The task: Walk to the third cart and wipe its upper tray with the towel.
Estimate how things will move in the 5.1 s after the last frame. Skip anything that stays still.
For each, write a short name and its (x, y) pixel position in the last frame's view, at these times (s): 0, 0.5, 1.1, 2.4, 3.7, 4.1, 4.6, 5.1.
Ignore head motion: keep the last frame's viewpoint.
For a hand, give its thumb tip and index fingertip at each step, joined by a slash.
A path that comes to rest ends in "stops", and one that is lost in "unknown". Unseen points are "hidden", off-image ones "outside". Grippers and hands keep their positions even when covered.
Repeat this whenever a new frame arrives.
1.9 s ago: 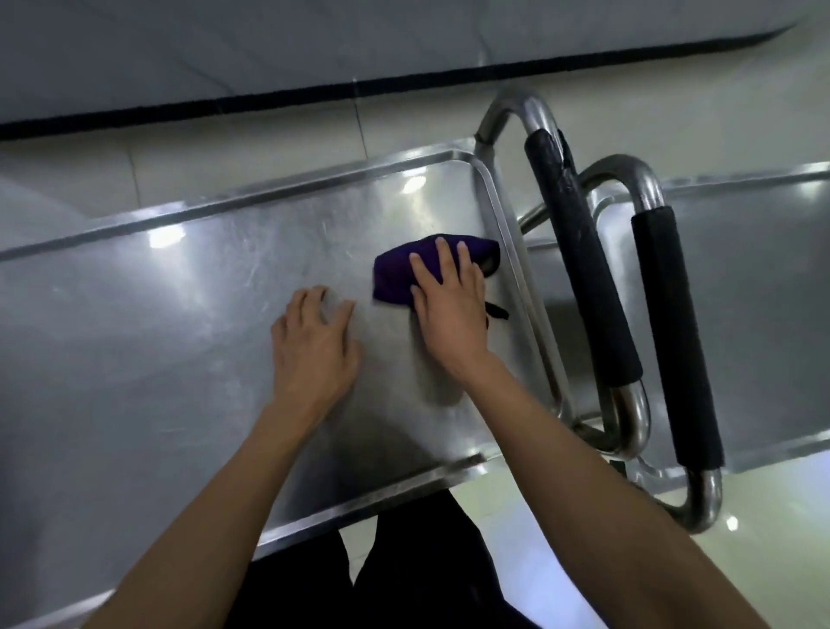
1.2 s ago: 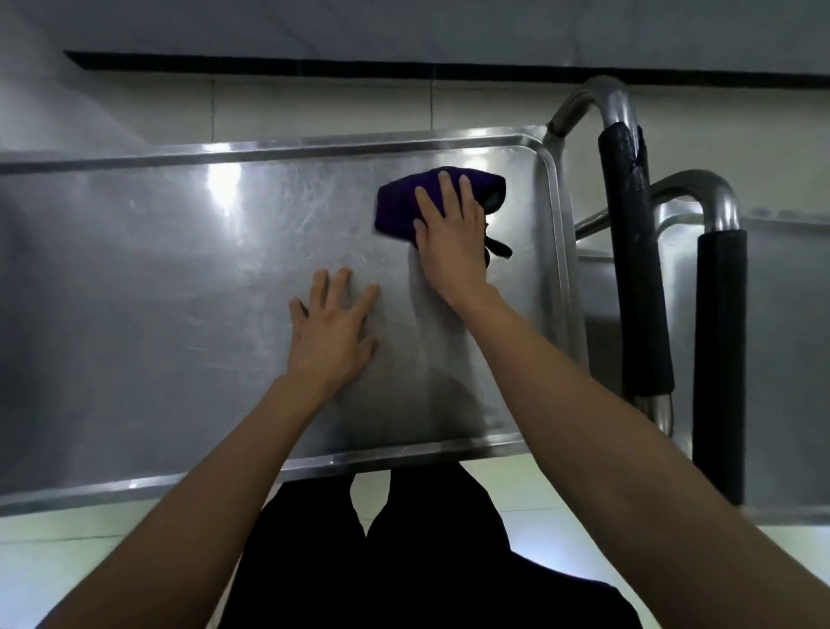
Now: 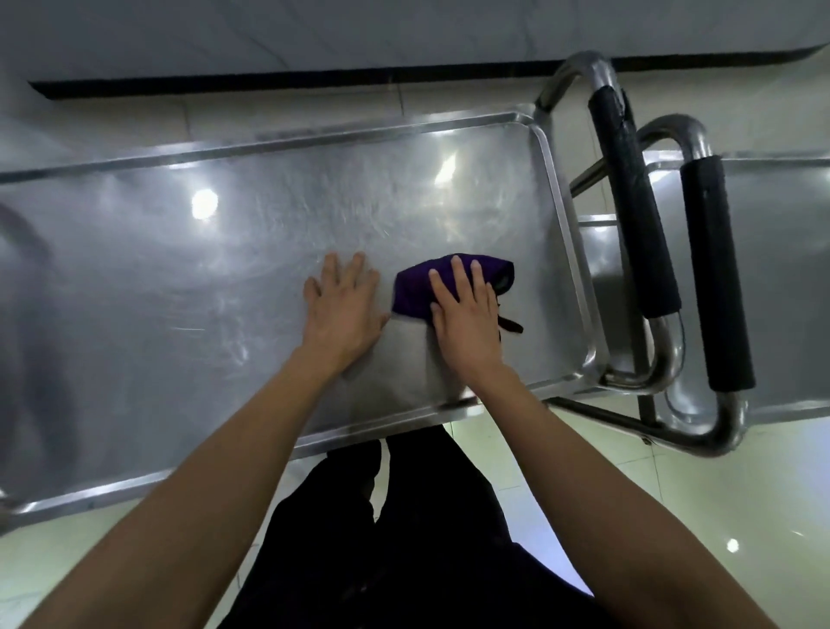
purple towel: (453, 287) (397, 140) (409, 234) (382, 229) (370, 404) (354, 354) (307, 185) (289, 190)
left hand: (386, 314)/(373, 271) (381, 317)/(369, 270) (358, 338)/(350, 280) (334, 329)/(318, 281) (289, 360)/(283, 308) (270, 350)/(258, 309) (250, 337)/(256, 301) (227, 342)/(225, 304)
right hand: (438, 303)/(438, 273) (383, 156)/(377, 124) (395, 252)/(390, 223) (365, 246)/(364, 216) (353, 427)/(359, 388) (338, 373)/(341, 336) (289, 197)/(289, 165) (271, 206)/(270, 174)

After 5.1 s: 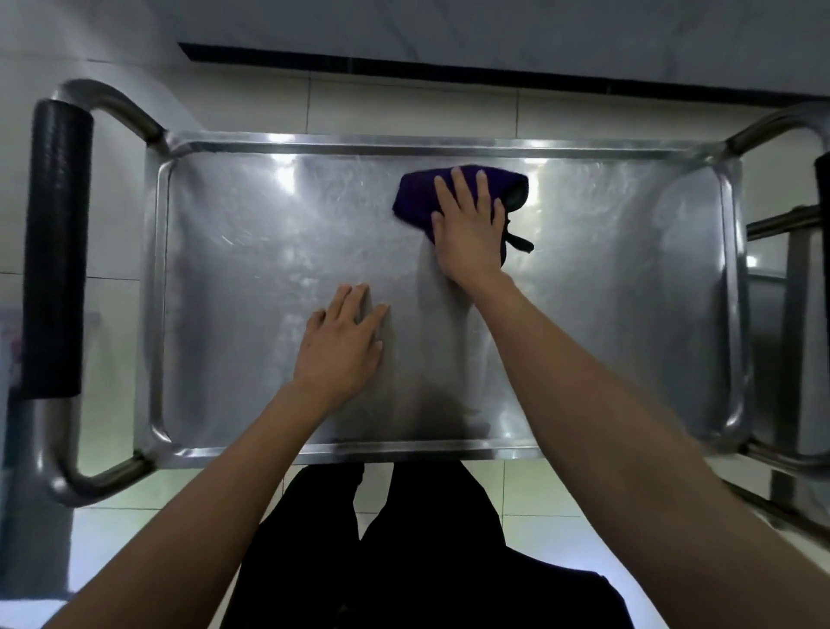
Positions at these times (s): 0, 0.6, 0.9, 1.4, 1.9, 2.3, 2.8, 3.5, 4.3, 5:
purple towel: (460, 200) (428, 421) (415, 392) (401, 209) (382, 183) (379, 344) (355, 399) (320, 156) (308, 390) (297, 357)
left hand: (378, 338)/(380, 300) (341, 366)/(354, 330) (316, 338)/(327, 305) (331, 341)/(330, 317) (316, 340)/(323, 308) (282, 353)/(292, 320) (251, 339)/(257, 310) (255, 325)/(258, 319) (228, 371)/(242, 349) (203, 327)/(205, 340)
right hand: (441, 213)/(444, 181) (408, 440)/(417, 400) (397, 405)/(405, 367) (383, 219)/(386, 186) (365, 197)/(368, 162) (358, 364)/(367, 325) (335, 416)/(344, 377) (298, 168)/(300, 131) (283, 408)/(291, 366) (278, 373)/(280, 335)

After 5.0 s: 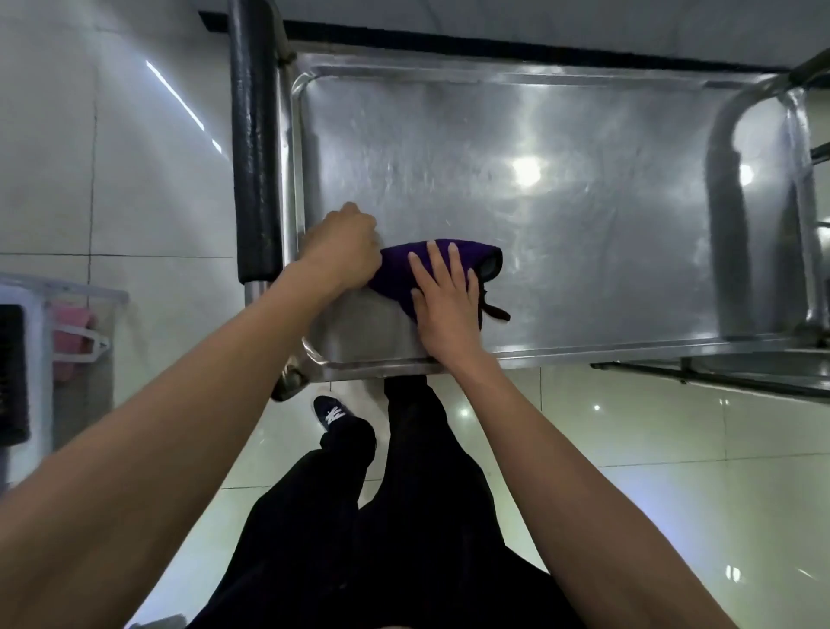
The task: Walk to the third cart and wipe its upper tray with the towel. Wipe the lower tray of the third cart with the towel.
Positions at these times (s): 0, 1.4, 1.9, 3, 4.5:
purple towel: (437, 272) (357, 243) (360, 334) (347, 103) (482, 451)
left hand: (363, 238)/(361, 252) (378, 384)/(374, 367) (379, 432)/(370, 401) (381, 260)/(373, 247) (411, 506)/(411, 484)
right hand: (420, 289)/(418, 254) (350, 266)/(330, 234) (354, 352)/(330, 332) (339, 120)/(323, 95) (492, 469)/(493, 433)

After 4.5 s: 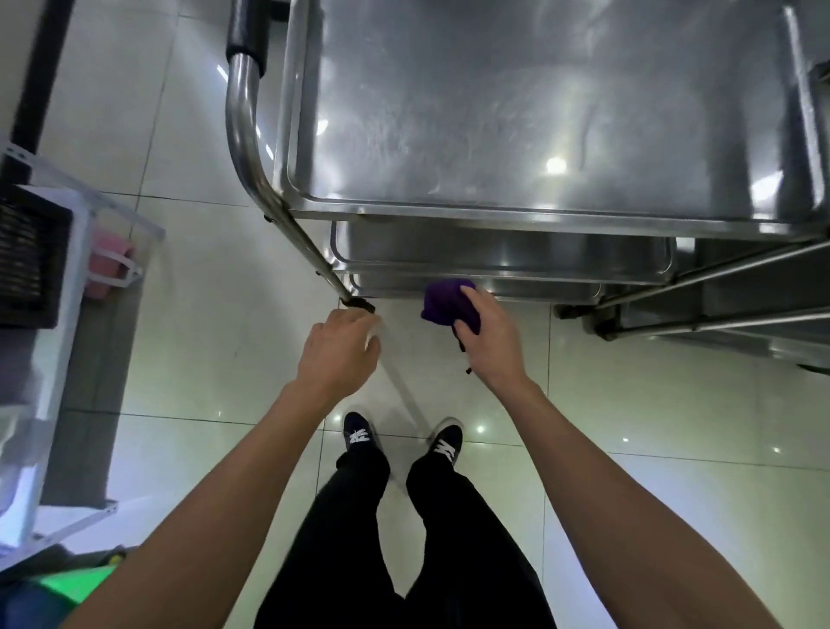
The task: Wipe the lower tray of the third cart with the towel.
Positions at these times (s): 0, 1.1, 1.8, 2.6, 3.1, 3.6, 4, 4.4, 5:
purple towel: (451, 305) (403, 242) (363, 237) (415, 243) (491, 247) (498, 247) (488, 254) (451, 234) (342, 215)
left hand: (371, 337)/(376, 324) (358, 274)/(361, 268) (348, 281)/(349, 266) (372, 272)/(371, 267) (449, 272)/(447, 266) (440, 275)/(441, 264) (427, 280)/(429, 268) (376, 263)/(371, 261) (364, 262)/(361, 253)
right hand: (459, 323)/(463, 288) (397, 246)/(397, 227) (357, 239)/(348, 224) (412, 247)/(407, 233) (491, 251)/(489, 234) (495, 250)/(493, 233) (486, 256)/(485, 238) (447, 236)/(444, 218) (338, 219)/(327, 206)

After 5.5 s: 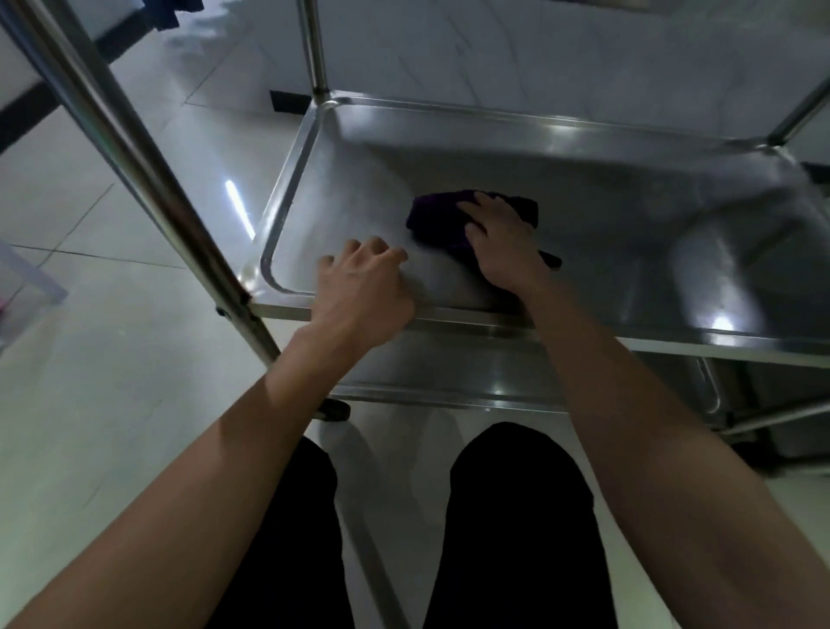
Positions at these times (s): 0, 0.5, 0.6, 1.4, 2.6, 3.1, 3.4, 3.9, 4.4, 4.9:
purple towel: (472, 222) (605, 237) (587, 231) (312, 187) (528, 264) (505, 280) (502, 274) (495, 270) (492, 290) (537, 298)
three-tier stainless steel cart: (551, 220) (551, 220) (551, 220) (551, 220) (526, 211) (501, 209) (486, 201) (459, 196) (450, 204) (447, 207)
left hand: (401, 282)/(404, 255) (493, 273)/(483, 275) (492, 273)/(486, 272) (329, 263)/(327, 251) (497, 316)/(476, 286) (457, 308)/(430, 307) (422, 297)/(397, 294) (387, 287)/(383, 280) (411, 331)/(416, 306) (460, 336)/(453, 317)
right hand: (470, 221)/(460, 202) (603, 235)/(595, 215) (585, 231)/(575, 209) (311, 191)/(294, 170) (530, 270)/(515, 245) (505, 287)/(491, 259) (502, 284)/(490, 255) (494, 275)/(483, 248) (488, 301)/(478, 269) (537, 310)/(527, 277)

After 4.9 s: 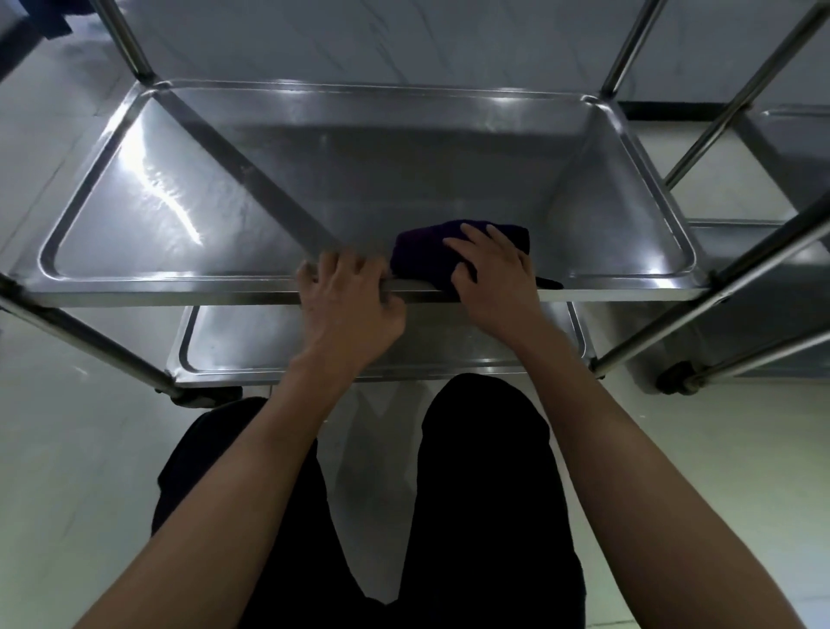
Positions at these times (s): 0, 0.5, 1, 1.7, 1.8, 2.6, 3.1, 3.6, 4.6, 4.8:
purple towel: (459, 253) (627, 247) (623, 238) (390, 224) (386, 225) (620, 217) (552, 207) (380, 193) (603, 199) (599, 198)
three-tier stainless steel cart: (376, 184) (349, 191) stops
left hand: (390, 297)/(384, 281) (495, 289)/(480, 284) (493, 289)/(483, 283) (375, 297)/(377, 291) (372, 294)/(371, 294) (491, 264)/(479, 265) (472, 261)/(467, 249) (355, 262)/(356, 255) (488, 252)/(484, 254) (490, 251)/(484, 251)
right hand: (460, 263)/(449, 236) (637, 255)/(625, 231) (621, 244)/(613, 219) (389, 229)/(375, 208) (387, 230)/(375, 209) (624, 222)/(615, 198) (551, 214)/(542, 188) (377, 201)/(361, 180) (606, 203)/(600, 180) (599, 200)/(592, 177)

